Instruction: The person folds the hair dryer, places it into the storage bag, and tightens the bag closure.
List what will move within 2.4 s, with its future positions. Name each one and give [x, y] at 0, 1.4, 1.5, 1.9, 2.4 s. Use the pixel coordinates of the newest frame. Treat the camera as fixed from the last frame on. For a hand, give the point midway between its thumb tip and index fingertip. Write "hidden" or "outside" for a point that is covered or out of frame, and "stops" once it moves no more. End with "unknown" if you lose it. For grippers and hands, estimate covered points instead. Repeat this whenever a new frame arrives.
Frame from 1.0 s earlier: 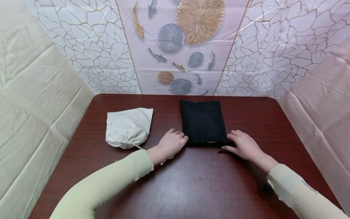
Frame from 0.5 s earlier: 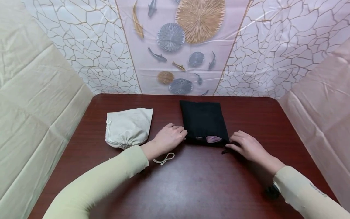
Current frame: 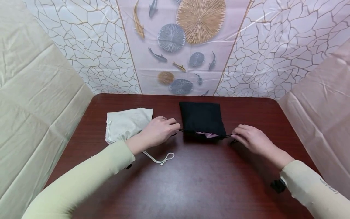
black drawstring storage bag: [202, 120] [192, 129] stops
left hand: [180, 130] [144, 139] [146, 138] [159, 138] [170, 137]
right hand: [234, 136] [246, 136] [245, 137] [236, 141] [229, 141]

